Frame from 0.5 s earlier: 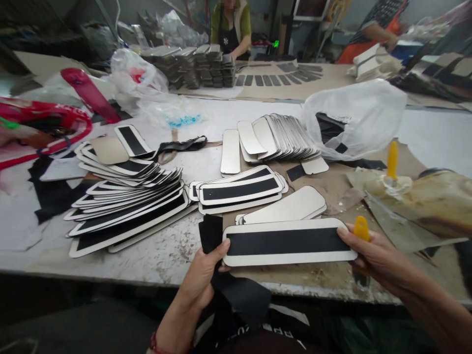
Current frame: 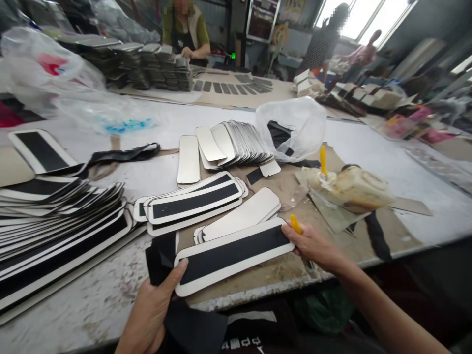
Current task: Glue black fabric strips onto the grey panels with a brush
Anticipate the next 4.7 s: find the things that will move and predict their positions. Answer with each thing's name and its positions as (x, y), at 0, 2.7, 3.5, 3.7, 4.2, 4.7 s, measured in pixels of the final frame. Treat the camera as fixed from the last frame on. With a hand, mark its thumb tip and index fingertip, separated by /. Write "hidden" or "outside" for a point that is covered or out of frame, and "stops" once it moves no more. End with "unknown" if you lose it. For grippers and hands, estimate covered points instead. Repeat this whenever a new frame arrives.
grey panel with black stripe: (235, 256) (237, 247) (237, 246) (232, 246) (230, 247) (240, 247)
yellow-handled glue brush: (299, 232) (306, 220) (294, 222) (294, 226) (291, 219) (298, 230)
right hand: (280, 228)/(288, 240) (287, 223)/(286, 231) (277, 218)/(284, 233) (283, 210)/(284, 229) (275, 217)/(279, 228) (281, 220)/(284, 226)

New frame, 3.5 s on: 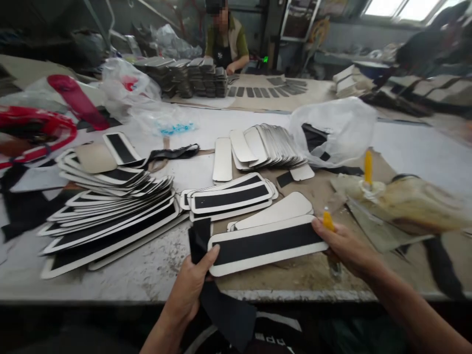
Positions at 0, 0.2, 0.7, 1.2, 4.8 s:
grey panel with black stripe: (267, 244) (262, 244) (259, 244) (270, 245) (229, 188)
yellow-handled glue brush: (330, 229) (330, 233) (326, 226) (334, 238) (313, 230)
bunch of black fabric strips: (201, 244) (199, 240) (200, 240) (198, 243) (220, 232)
left hand: (220, 245)/(219, 241) (221, 244)/(214, 235) (221, 244)/(218, 241) (223, 247)/(221, 239) (237, 241)/(234, 254)
right hand: (311, 222)/(317, 239) (318, 215)/(317, 235) (309, 221)/(312, 233) (315, 225)/(317, 232) (319, 220)/(310, 223)

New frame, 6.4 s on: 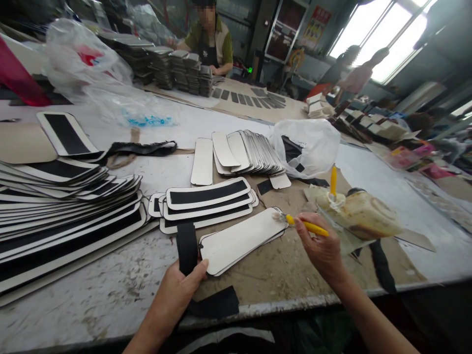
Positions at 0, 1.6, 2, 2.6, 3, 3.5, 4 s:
yellow-handled glue brush: (301, 224) (319, 239) (282, 260) (303, 255) (305, 232) (218, 235) (213, 239)
bunch of black fabric strips: (187, 250) (153, 258) (241, 267) (258, 296) (179, 284) (177, 251) (188, 247)
single black fabric strip: hidden hidden hidden (289, 239) (291, 246) (228, 253) (230, 258)
left hand: (209, 258)/(203, 275) (180, 254)/(186, 261) (261, 273)/(258, 303) (264, 305)/(267, 332) (198, 284)/(198, 287) (192, 248)/(194, 259) (205, 249)/(199, 254)
right hand: (297, 222)/(296, 221) (308, 233)/(300, 239) (259, 266)/(261, 276) (292, 232)/(288, 238) (283, 233)/(288, 242) (214, 244)/(224, 247) (209, 245)/(216, 245)

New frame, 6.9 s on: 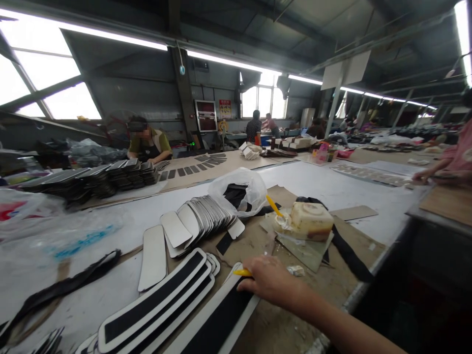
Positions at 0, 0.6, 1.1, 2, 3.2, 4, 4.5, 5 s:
long grey panel: (220, 321) (210, 343) (219, 350) (198, 347) (166, 337) (163, 351) (161, 349) (172, 346)
yellow-handled glue brush: (244, 273) (271, 271) (288, 299) (270, 291) (236, 279) (229, 280) (226, 292) (231, 289)
single black fabric strip: (221, 322) (210, 343) (220, 351) (206, 343) (171, 336) (168, 349) (164, 350) (174, 346)
right hand: (240, 289)/(246, 279) (255, 278)/(268, 288) (266, 274)/(277, 296) (250, 289)/(265, 298) (217, 275)/(233, 282) (210, 286)/(225, 293) (207, 296)/(226, 302) (210, 279)/(225, 290)

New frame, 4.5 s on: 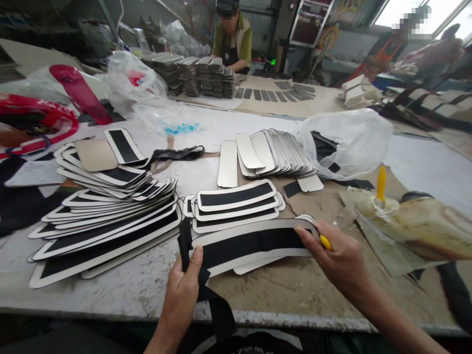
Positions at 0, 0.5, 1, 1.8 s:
long grey panel: (254, 242) (256, 243) (233, 201) (237, 204)
yellow-handled glue brush: (325, 242) (317, 238) (284, 184) (285, 245)
bunch of black fabric strips: (185, 246) (188, 242) (180, 194) (225, 247)
single black fabric strip: (254, 243) (256, 243) (233, 201) (237, 204)
left hand: (200, 248)/(200, 238) (206, 245)/(205, 241) (187, 195)/(185, 199) (233, 252)/(231, 263)
right hand: (301, 231)/(316, 247) (295, 215)/(303, 232) (277, 184)/(284, 195) (286, 233)/(280, 238)

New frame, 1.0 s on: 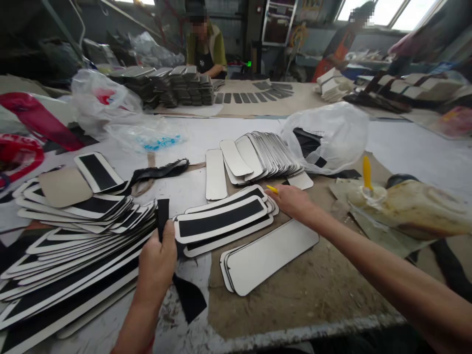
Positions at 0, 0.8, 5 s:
yellow-handled glue brush: (274, 190) (282, 260) (296, 273)
bunch of black fabric strips: (163, 220) (220, 270) (208, 290)
left hand: (170, 222)/(171, 224) (230, 275)/(229, 286) (228, 300)/(223, 320)
right hand: (267, 191)/(276, 201) (280, 247)/(276, 251) (288, 274)/(281, 267)

